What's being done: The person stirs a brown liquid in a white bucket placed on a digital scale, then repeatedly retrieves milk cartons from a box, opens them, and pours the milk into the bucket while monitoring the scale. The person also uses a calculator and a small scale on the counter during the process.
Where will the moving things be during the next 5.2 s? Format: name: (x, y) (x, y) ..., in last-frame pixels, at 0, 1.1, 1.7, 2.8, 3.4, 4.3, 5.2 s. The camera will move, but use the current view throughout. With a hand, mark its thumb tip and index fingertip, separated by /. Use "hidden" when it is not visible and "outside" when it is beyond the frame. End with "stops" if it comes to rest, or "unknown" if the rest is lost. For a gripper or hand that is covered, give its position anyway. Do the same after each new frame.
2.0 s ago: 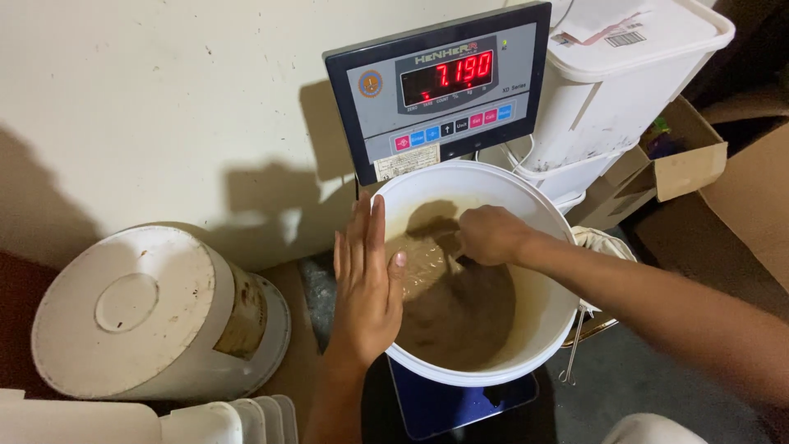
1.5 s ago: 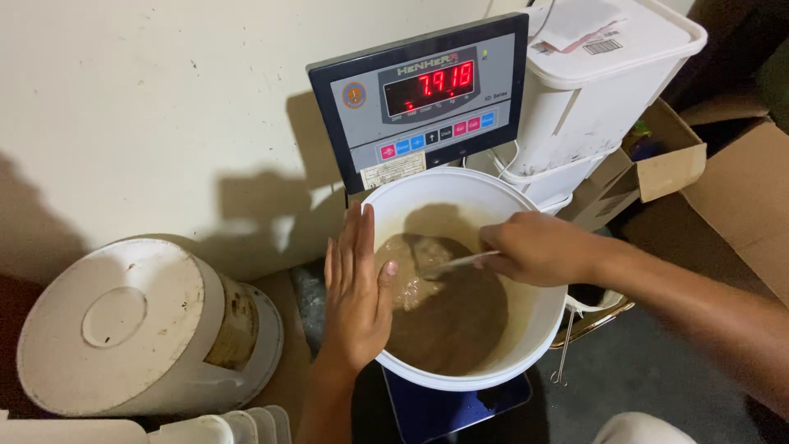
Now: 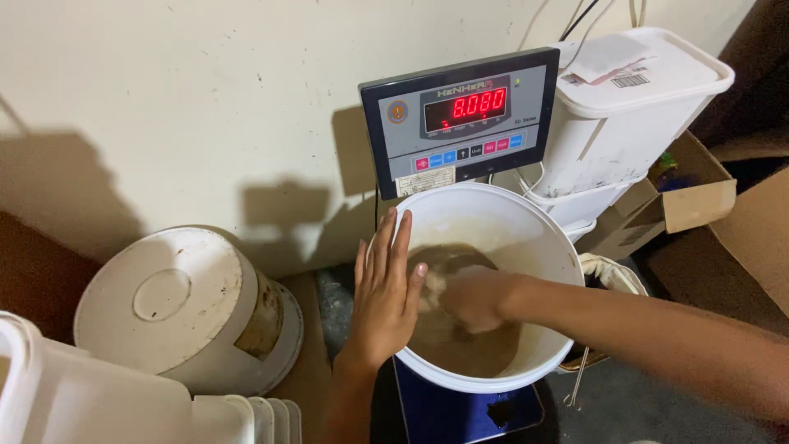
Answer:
metal stirring ladle: hidden hidden hidden (452, 274) (473, 264) (488, 307) outside
left hand: (419, 263)/(405, 215) (414, 275)/(401, 224) (411, 273)/(399, 224) (377, 260)/(368, 218) (381, 374)/(349, 331) outside outside
right hand: (463, 329)/(474, 319) (447, 293)/(452, 291) (456, 288)/(464, 281) (467, 274)/(480, 280) (503, 323)/(519, 320) (520, 389)/(515, 333) outside

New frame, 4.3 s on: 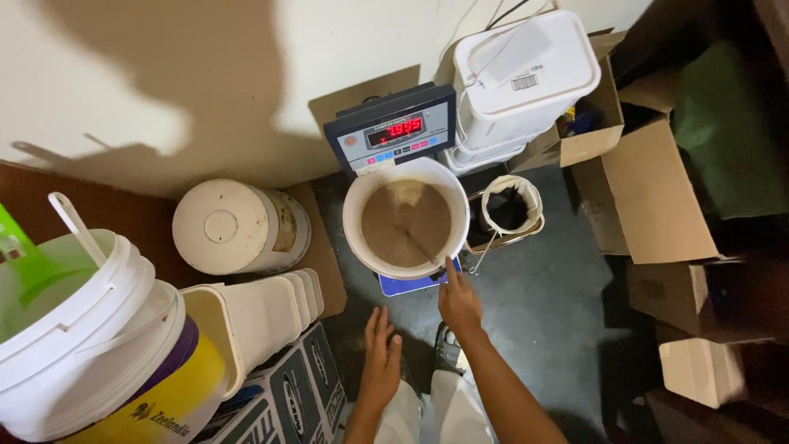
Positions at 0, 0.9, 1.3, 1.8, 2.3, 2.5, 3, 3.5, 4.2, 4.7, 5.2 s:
metal stirring ladle: (422, 248) (557, 386) hidden hidden hidden hidden hidden hidden hidden hidden hidden
left hand: (395, 336)/(385, 309) outside/(612, 425) outside outside outside outside outside outside (528, 241)/(518, 238) (432, 219)/(404, 210) (427, 198)/(397, 187)
right hand: (443, 287)/(450, 258) outside/(729, 443) outside outside outside outside outside outside (648, 186)/(638, 142) (517, 239)/(515, 199) (532, 225)/(535, 195)

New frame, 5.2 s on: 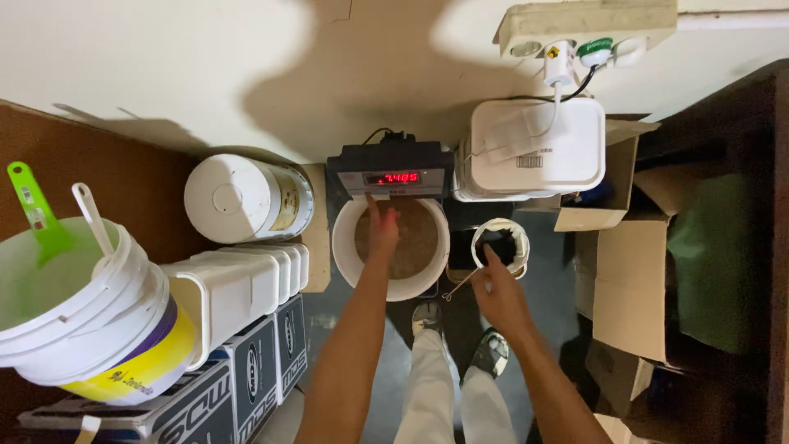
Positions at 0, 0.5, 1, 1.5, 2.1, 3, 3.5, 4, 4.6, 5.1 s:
left hand: (392, 212)/(366, 194) (445, 246)/(421, 221) (668, 437)/(673, 414) (770, 427)/(781, 408) (781, 419)/(784, 397) (770, 417)/(774, 397) outside outside outside outside
right hand: (474, 277)/(487, 246) (553, 331)/(568, 299) outside (748, 431)/(788, 443) (751, 411)/(777, 421) (710, 395)/(755, 412) outside outside outside outside

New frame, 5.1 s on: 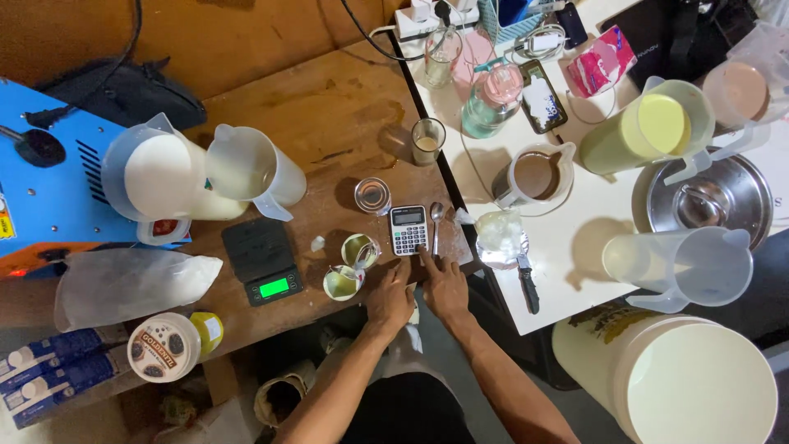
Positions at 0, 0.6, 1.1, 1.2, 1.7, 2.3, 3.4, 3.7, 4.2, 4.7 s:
left hand: (408, 290)/(404, 254) (412, 291)/(400, 256) (409, 294)/(399, 257) (410, 296)/(401, 258) (414, 294)/(403, 255) (406, 294)/(394, 256) (403, 297)/(395, 267) (407, 297)/(397, 266) (413, 300)/(407, 265) (399, 318)/(401, 287)
right hand: (430, 282)/(422, 246) (417, 290)/(413, 250) (414, 292)/(412, 245) (413, 292)/(412, 243) (418, 268)/(410, 238) (417, 264)/(408, 237) (412, 275)/(399, 245) (425, 284)/(414, 248) (429, 275)/(425, 241) (432, 266)/(436, 238)

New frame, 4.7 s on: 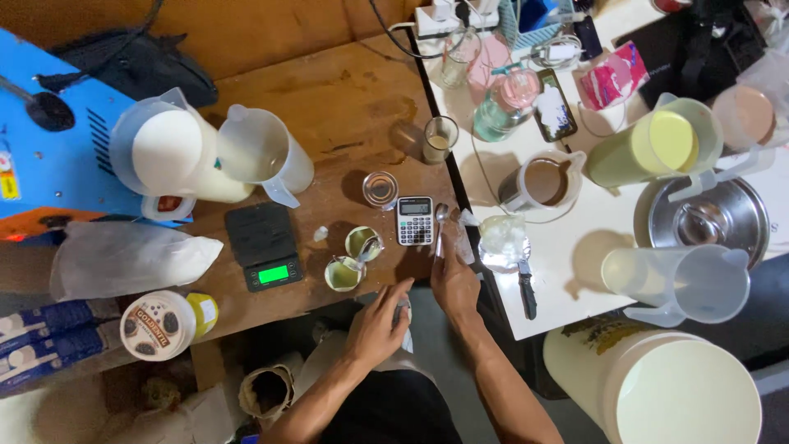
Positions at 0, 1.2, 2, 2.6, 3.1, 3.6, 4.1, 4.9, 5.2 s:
blue milk carton: (52, 354) outside outside outside (7, 366) (2, 370) (4, 380) (75, 350) (28, 430)
blue milk carton: (44, 322) outside outside outside outside outside outside (50, 317) outside
left hand: (405, 308)/(409, 278) (32, 397)/outside (14, 393)/outside (10, 396)/outside (27, 390)/outside (25, 390)/outside (27, 398)/outside (97, 364)/(11, 337) outside
right hand: (438, 260)/(445, 232) (1, 373)/(20, 353) (5, 379)/outside outside/(9, 298) outside (65, 330)/(59, 305) (116, 337)/(105, 314) (91, 370)/(40, 300) outside

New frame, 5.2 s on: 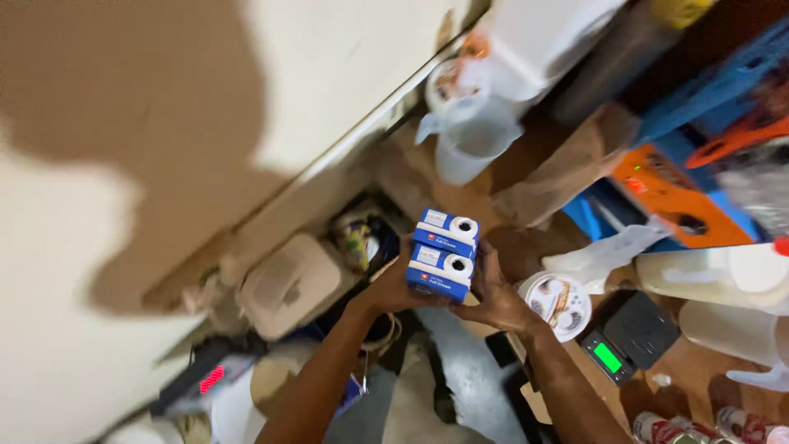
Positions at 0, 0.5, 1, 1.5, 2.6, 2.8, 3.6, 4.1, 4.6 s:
blue milk carton: (440, 271) (332, 443) outside outside outside outside (241, 439) outside outside
blue milk carton: (448, 232) (298, 388) outside outside outside outside outside outside outside
left hand: (442, 303)/(421, 230) outside/(302, 416) outside outside outside outside outside outside outside
right hand: (446, 307)/(474, 237) outside/(335, 389) outside outside outside (254, 442)/(264, 442) (255, 425)/(261, 426) (248, 425)/(253, 412) outside/(243, 435)

